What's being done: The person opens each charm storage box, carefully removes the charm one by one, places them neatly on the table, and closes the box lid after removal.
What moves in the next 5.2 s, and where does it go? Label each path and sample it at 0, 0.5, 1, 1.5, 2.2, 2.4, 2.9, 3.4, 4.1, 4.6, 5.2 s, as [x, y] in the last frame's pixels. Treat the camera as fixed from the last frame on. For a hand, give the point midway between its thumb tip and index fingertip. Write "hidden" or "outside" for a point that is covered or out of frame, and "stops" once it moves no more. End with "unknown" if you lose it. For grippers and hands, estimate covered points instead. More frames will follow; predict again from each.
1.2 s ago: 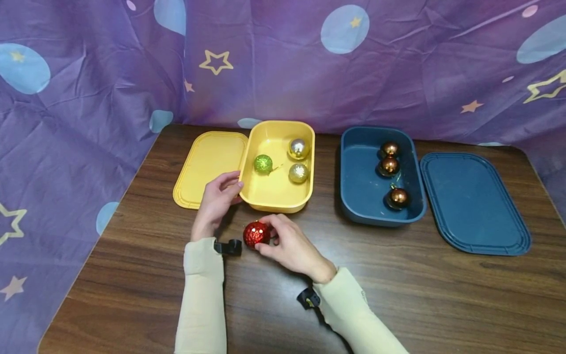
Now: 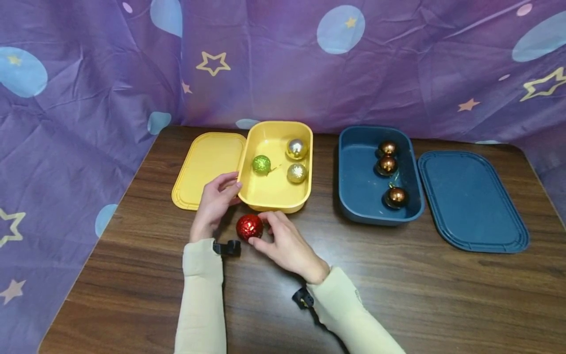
right hand: [262, 227] [258, 222] [260, 222] [261, 223] [264, 221] [265, 220] [270, 222] [275, 223] [289, 198] [296, 181] [299, 171]

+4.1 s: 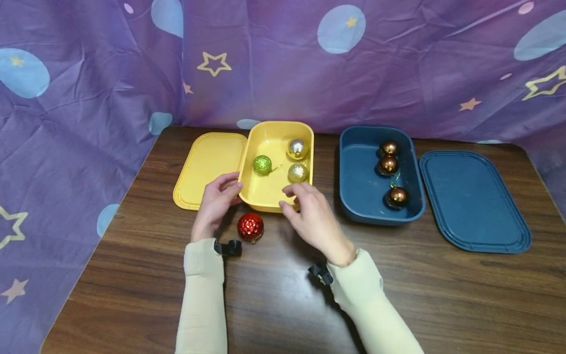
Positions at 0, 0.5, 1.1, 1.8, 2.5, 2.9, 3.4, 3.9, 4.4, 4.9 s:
right hand: [290, 198] [297, 181] [300, 171] [300, 176] [299, 178] [298, 178] [295, 174] [296, 174] [298, 179] [305, 181]

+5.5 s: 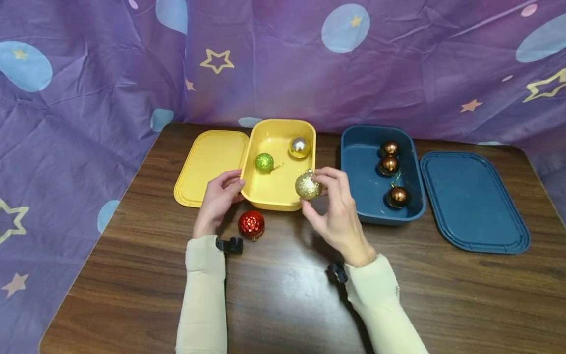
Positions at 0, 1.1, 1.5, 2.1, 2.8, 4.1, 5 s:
gold glitter ball ornament: [308, 186] [309, 202] [302, 210] [297, 217] [295, 229] [292, 235] [292, 233]
right hand: [316, 188] [316, 206] [309, 216] [305, 221] [302, 230] [299, 236] [298, 230]

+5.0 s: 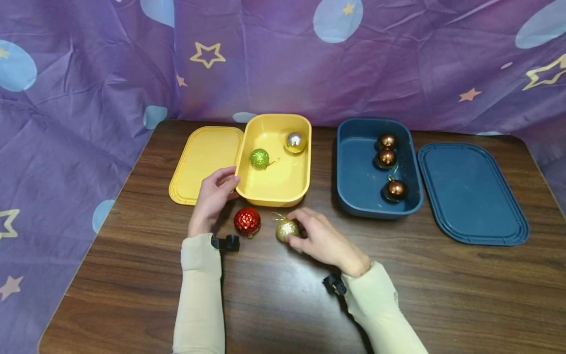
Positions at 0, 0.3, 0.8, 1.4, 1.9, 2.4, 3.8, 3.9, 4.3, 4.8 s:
right hand: [294, 226] [294, 225] [293, 224] [294, 222] [294, 221] [298, 220] [285, 158] [284, 155] [275, 151] [267, 155]

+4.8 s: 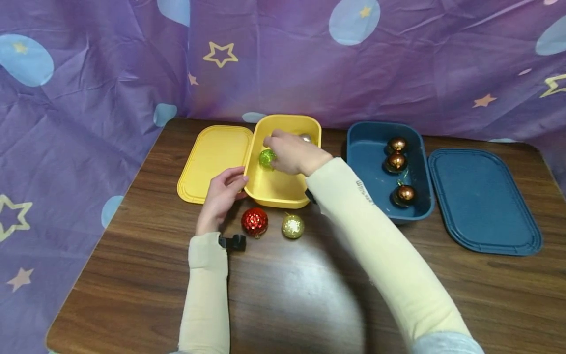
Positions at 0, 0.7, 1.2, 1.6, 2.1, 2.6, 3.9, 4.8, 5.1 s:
green glitter ball ornament: [267, 158] [265, 159] [270, 165] [273, 170] [278, 176] [284, 167] [301, 158] [317, 175] [322, 181]
right hand: [277, 156] [274, 163] [277, 166] [282, 172] [282, 173] [289, 167] [304, 160] [320, 175] [326, 180]

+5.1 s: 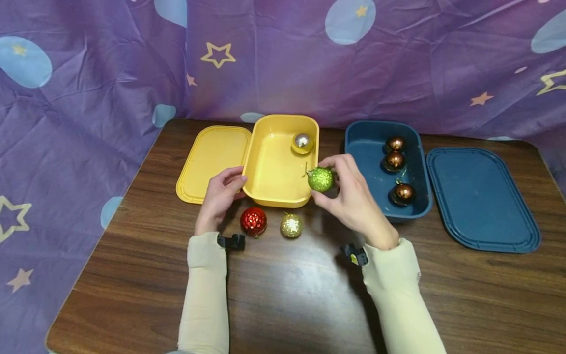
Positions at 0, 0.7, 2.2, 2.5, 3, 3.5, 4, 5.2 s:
green glitter ball ornament: [320, 180] [326, 195] [339, 209] [339, 214] [339, 219] [335, 222] [333, 227] [333, 230]
right hand: [324, 180] [327, 195] [344, 211] [345, 214] [344, 218] [340, 221] [338, 226] [338, 228]

